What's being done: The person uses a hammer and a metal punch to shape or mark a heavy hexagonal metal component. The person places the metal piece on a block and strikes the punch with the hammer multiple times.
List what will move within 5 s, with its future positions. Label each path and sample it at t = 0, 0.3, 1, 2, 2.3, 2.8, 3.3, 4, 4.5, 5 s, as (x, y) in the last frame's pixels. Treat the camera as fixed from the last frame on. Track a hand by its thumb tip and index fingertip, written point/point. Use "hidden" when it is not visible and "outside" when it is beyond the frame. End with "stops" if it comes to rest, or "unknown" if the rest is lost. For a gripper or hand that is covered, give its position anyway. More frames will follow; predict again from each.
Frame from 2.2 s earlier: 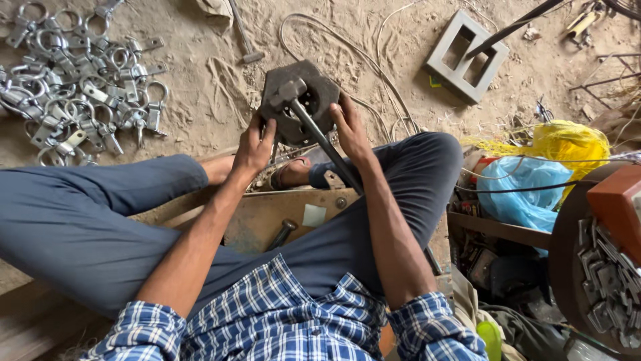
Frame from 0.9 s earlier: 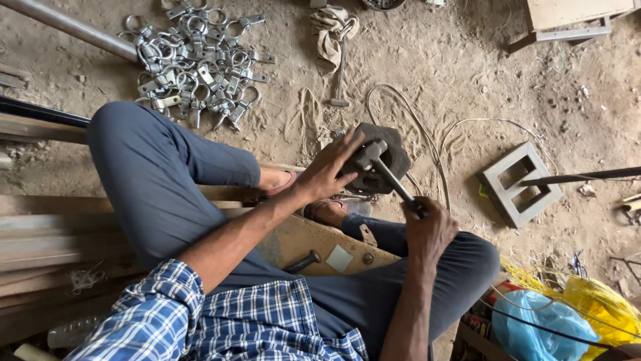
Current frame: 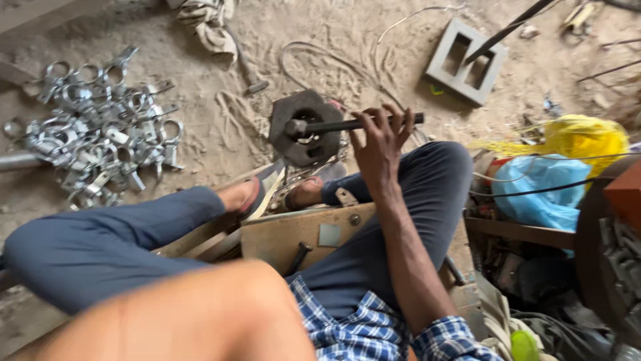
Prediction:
hammer with dark metal handle: (339, 125) (341, 123) (342, 118) (358, 127) stops
small flat metal bracket: hidden hidden hidden hidden hidden hidden outside (362, 154) (325, 154) (329, 158)
left hand: (260, 114)/(200, 72) (262, 114)/(215, 69) (264, 143)/(240, 101) (303, 202)/(284, 153) (296, 203)/(281, 152) (300, 206)/(286, 155) (304, 206)/(290, 154) (318, 188)/(310, 160) (325, 255)/(317, 233) (326, 257)/(312, 237)
right hand: (349, 133)/(355, 117) (348, 127)/(354, 114) (344, 127)/(354, 108) outside outside (626, 246)/outside outside (360, 161)/(359, 152) (335, 163)/(331, 153) (336, 163)/(333, 152)

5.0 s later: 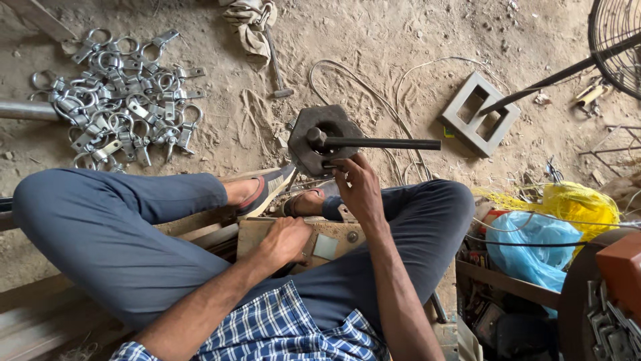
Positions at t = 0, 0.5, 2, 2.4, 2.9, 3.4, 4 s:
bolt-shaped metal punch: (285, 269) (282, 266) (385, 169) (368, 156) (353, 144) stops
left hand: (306, 264)/(296, 242) (300, 248)/(298, 236) (312, 206)/(318, 163) (316, 199)/(319, 158) stops
right hand: (334, 172)/(333, 161) (335, 170)/(333, 162) (365, 168)/(373, 160) (355, 152)/(358, 148) (346, 141)/(348, 138) (346, 143)/(350, 141) (340, 144)/(343, 142)

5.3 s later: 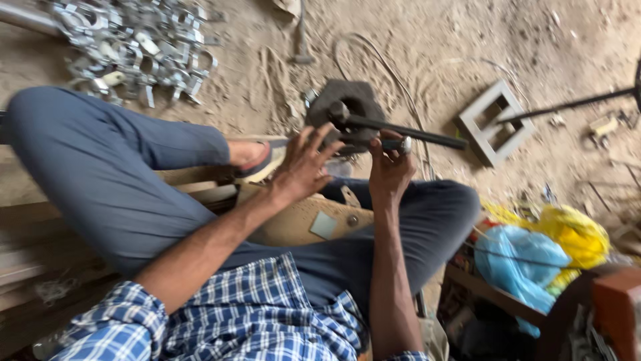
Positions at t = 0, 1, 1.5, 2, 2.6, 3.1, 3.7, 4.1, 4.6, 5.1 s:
hammer with dark metal handle: (387, 126) (387, 126) (387, 126) (387, 126) (387, 126) (402, 122) (370, 171) (448, 175) (442, 200) (442, 199)
bolt-shaped metal punch: (389, 145) (367, 143) (364, 141) (347, 143) (344, 134) (345, 134) (340, 143) (347, 133) (332, 122) (339, 129)
left hand: (329, 180)/(339, 143) (332, 181)/(337, 143) (331, 182)/(338, 143) (334, 179)/(338, 139) (355, 144)/(354, 130) (348, 144)/(349, 134) (349, 146)/(351, 135) (350, 140)/(350, 131) (346, 134)/(343, 123) (348, 138)/(344, 130)
right hand: (374, 138)/(383, 131) (357, 141)/(384, 125) (353, 141)/(380, 119) (341, 143)/(355, 123) (389, 121)/(404, 93) (413, 149)/(413, 148) (386, 199)/(371, 226) (451, 222)/(410, 223) (444, 233)/(410, 238) (444, 232)/(413, 236)

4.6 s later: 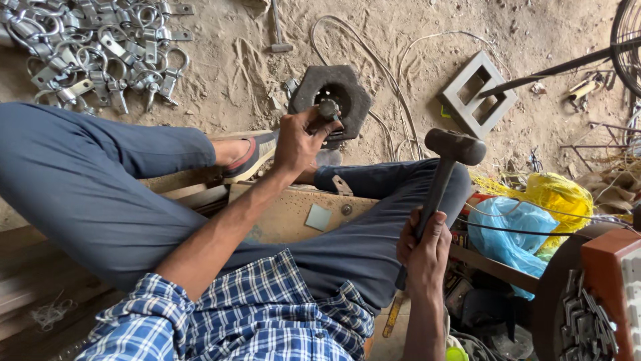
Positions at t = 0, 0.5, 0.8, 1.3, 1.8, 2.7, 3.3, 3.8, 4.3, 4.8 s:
hammer with dark metal handle: (441, 183) (441, 181) (440, 180) (438, 179) (438, 178) (409, 157) (378, 145) (403, 138) (400, 145) (386, 145)
bolt-shaped metal punch: (324, 114) (331, 121) (340, 125) (348, 109) (355, 108) (359, 123) (343, 120) (350, 119) (347, 116) (344, 122)
left hand: (339, 126)/(335, 115) (341, 129)/(336, 121) (344, 130)/(343, 117) (353, 123)/(352, 107) (357, 120)/(358, 102) (358, 130)/(361, 111) (351, 122)/(352, 101) (354, 133)/(349, 108) (354, 131)/(344, 113) (349, 133)/(339, 113)
right hand: (446, 215)/(413, 223) (446, 214)/(415, 220) (447, 212)/(413, 219) (445, 210)/(412, 219) (445, 212)/(410, 219) (391, 191)/(378, 204) (386, 175)/(374, 200) (407, 172)/(390, 195) (411, 184)/(391, 197) (397, 172)/(378, 200)

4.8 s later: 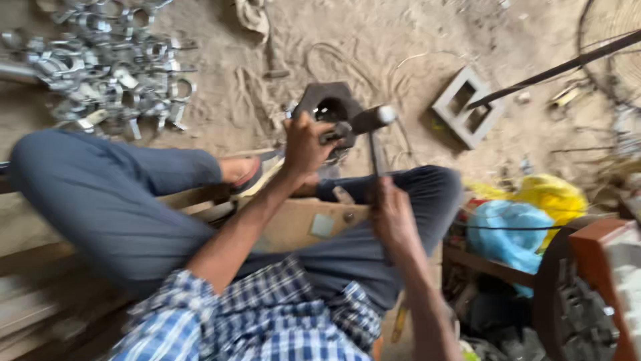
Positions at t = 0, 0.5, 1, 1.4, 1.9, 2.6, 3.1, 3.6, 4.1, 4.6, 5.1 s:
hammer with dark metal handle: (376, 152) (351, 148) (459, 102) (403, 124) (390, 159) (382, 158) (381, 158) (383, 162) (381, 162) (381, 162) (380, 157)
bolt-shaped metal punch: (335, 133) (323, 130) (316, 131) (312, 130) (322, 120) (295, 196) (281, 237) stops
left hand: (341, 144)/(331, 126) (338, 143)/(328, 128) (335, 155)/(325, 123) (331, 155)/(320, 124) (315, 86)/(321, 117) (299, 226)/(305, 195) (339, 169)/(334, 139) (332, 153)/(329, 138) (333, 141)/(327, 134) (317, 138)/(328, 129) (316, 159)/(311, 103)
right hand: (388, 177)/(373, 205) (365, 178)/(356, 201) (453, 116)/(432, 124) (406, 136)/(395, 147) (393, 171)/(377, 178) (385, 169)/(371, 178) (385, 168)/(370, 175) (387, 170)/(370, 178) (385, 169)/(369, 177) (386, 168)/(369, 177) (380, 174)/(386, 152)

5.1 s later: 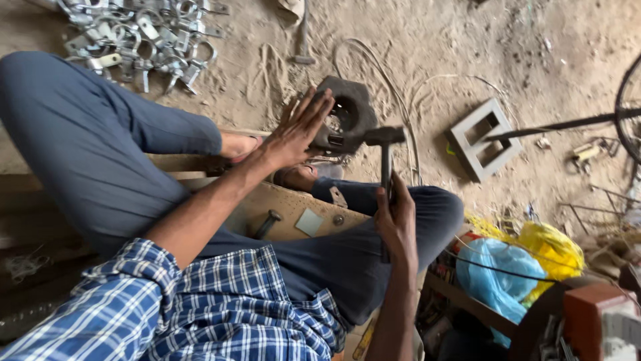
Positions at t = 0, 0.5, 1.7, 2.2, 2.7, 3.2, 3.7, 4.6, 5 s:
hammer with dark metal handle: (386, 170) (370, 159) (393, 162) (381, 174) (381, 177) (385, 170) (373, 152) (381, 152) (362, 161)
left hand: (322, 158)/(331, 100) (317, 155)/(327, 101) (340, 155)/(336, 141) (341, 130)/(342, 125) (338, 141)/(341, 131) (340, 145)/(337, 132) (341, 144)/(336, 131) (340, 157)/(333, 133) (339, 155)/(333, 134)
right hand: (381, 187)/(394, 167) (375, 179)/(373, 148) (387, 182)/(401, 162) (377, 191)/(386, 176) (375, 188)/(386, 174) (373, 189)/(392, 171) (366, 186)/(376, 161) (375, 188)/(385, 161) (362, 192)/(367, 167)

